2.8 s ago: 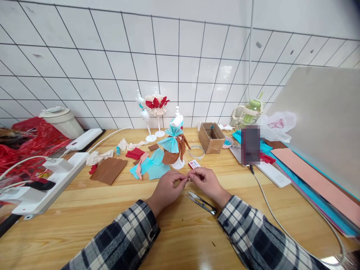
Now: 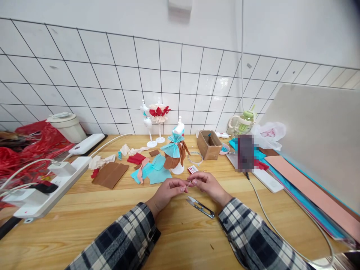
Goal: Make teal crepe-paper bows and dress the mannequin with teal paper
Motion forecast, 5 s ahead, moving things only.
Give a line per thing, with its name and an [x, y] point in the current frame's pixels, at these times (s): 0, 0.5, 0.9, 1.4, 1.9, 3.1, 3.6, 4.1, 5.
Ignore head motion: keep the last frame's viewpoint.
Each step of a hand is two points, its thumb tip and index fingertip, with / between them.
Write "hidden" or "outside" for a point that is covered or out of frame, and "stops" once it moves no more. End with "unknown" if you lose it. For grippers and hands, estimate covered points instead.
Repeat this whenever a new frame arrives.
thin pink paper strip: [189, 184] [190, 185] [191, 186] [192, 175] [189, 184] [201, 177] [201, 178] [201, 178] hidden
left hand: [186, 190]/[187, 193] [188, 190]/[187, 194] [188, 191]/[188, 195] [187, 187]/[186, 192] [189, 190]/[187, 193] [206, 202]/[199, 191] [204, 205]/[197, 193] stops
right hand: [192, 182]/[189, 180] [194, 180]/[190, 177] [195, 180]/[191, 181] [197, 176]/[197, 179] [189, 186]/[187, 186] [203, 178]/[202, 177] [209, 176]/[207, 174] [205, 177]/[203, 177] [208, 176]/[200, 174]

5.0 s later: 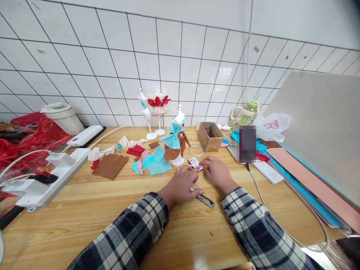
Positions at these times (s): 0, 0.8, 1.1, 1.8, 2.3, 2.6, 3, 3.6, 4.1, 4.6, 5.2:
teal crepe-paper piece: [158, 163] [159, 161] [172, 175] [172, 177] [176, 176] [176, 175] [177, 175] [178, 176] [179, 177] [178, 179] [179, 181]
left hand: [203, 193]/[197, 184] [163, 172]/[162, 174] [173, 186]/[172, 186] [165, 175]/[165, 173] [176, 193]/[174, 197] [178, 193]/[176, 192] [176, 189]/[176, 192] stops
right hand: [208, 167]/[200, 165] [198, 168]/[198, 156] [188, 191]/[186, 182] [177, 195]/[175, 192] [184, 192]/[184, 191] [185, 188]/[184, 190] stops

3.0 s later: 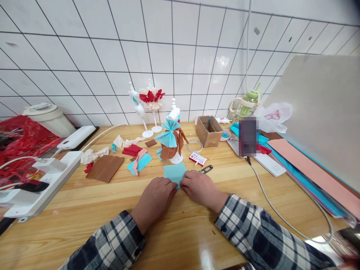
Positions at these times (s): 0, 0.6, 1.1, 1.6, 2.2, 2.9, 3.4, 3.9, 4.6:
teal crepe-paper piece: [175, 174] [176, 175] [177, 176] [177, 178] [178, 180] [178, 183] [180, 184] [180, 186] [178, 187]

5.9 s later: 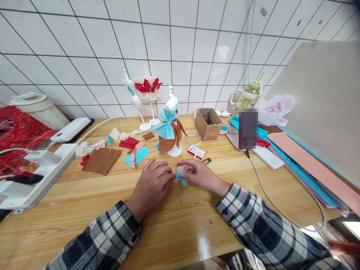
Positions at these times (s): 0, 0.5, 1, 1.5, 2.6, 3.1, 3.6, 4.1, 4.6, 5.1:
metal thread snips: [206, 161] [198, 165] [206, 161] [206, 161] [190, 166] [173, 172] [173, 172] [173, 173] [172, 173] [188, 167]
teal crepe-paper piece: [179, 175] [173, 174] [177, 178] [171, 180] [167, 170] [167, 168] [170, 173] [170, 173] [167, 173] [164, 168]
left hand: [172, 178]/[175, 179] [169, 176]/[171, 176] [173, 180]/[175, 181] [174, 185]/[177, 166] [169, 170]/[170, 173] [169, 170]/[170, 174] [173, 174]/[174, 175] [172, 174]/[174, 175] [171, 173]/[172, 174] [169, 167]/[170, 168]
right hand: [179, 174]/[177, 167] [192, 168]/[190, 161] [181, 181]/[177, 176] [183, 176]/[179, 176] [192, 166]/[189, 167] [177, 172]/[178, 178] [176, 173]/[178, 179] [176, 174]/[178, 180] [179, 170]/[180, 178] [183, 156]/[180, 153]

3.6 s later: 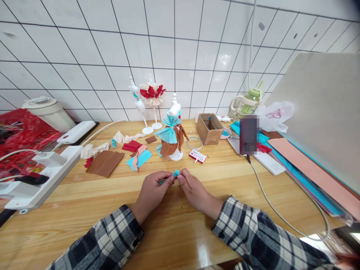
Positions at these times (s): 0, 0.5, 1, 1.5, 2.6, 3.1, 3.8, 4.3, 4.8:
metal thread snips: [177, 175] [177, 175] [177, 175] [211, 181] stops
teal crepe-paper piece: [172, 176] [172, 177] [169, 177] [166, 172] [167, 174] [165, 175] [168, 177] [171, 180] [172, 186]
small teal paper offcut: hidden hidden [178, 158] [181, 156] [212, 126] stops
left hand: [175, 178]/[176, 179] [174, 178]/[176, 178] [173, 176]/[174, 178] [171, 171]/[172, 171] [172, 173]/[173, 174] [170, 174]/[172, 174] [172, 182]/[172, 173] [177, 186]/[178, 176] [170, 174]/[171, 170]
right hand: [178, 177]/[180, 183] [178, 177]/[180, 184] [181, 174]/[181, 182] [185, 160]/[182, 157] [217, 130]/[214, 124] [217, 139]/[214, 128] [190, 174]/[187, 171] [178, 177]/[176, 172] [183, 181]/[177, 173]

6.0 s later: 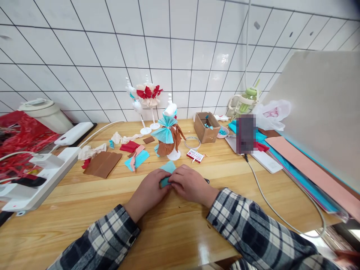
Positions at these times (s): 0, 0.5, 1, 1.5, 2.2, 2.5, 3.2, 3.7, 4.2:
teal crepe-paper piece: [168, 172] [169, 171] [169, 171] [170, 171] [171, 175] [171, 176] [172, 180] [173, 182] [168, 185]
left hand: [170, 184]/[172, 178] [170, 187]/[171, 189] [170, 184]/[170, 187] [169, 184]/[170, 186] [169, 183]/[169, 187] [169, 183]/[169, 185] [169, 182]/[169, 186] [169, 182]/[169, 185] [172, 187]/[174, 181]
right hand: [174, 184]/[170, 183] [175, 185]/[173, 184] [175, 183]/[175, 184] stops

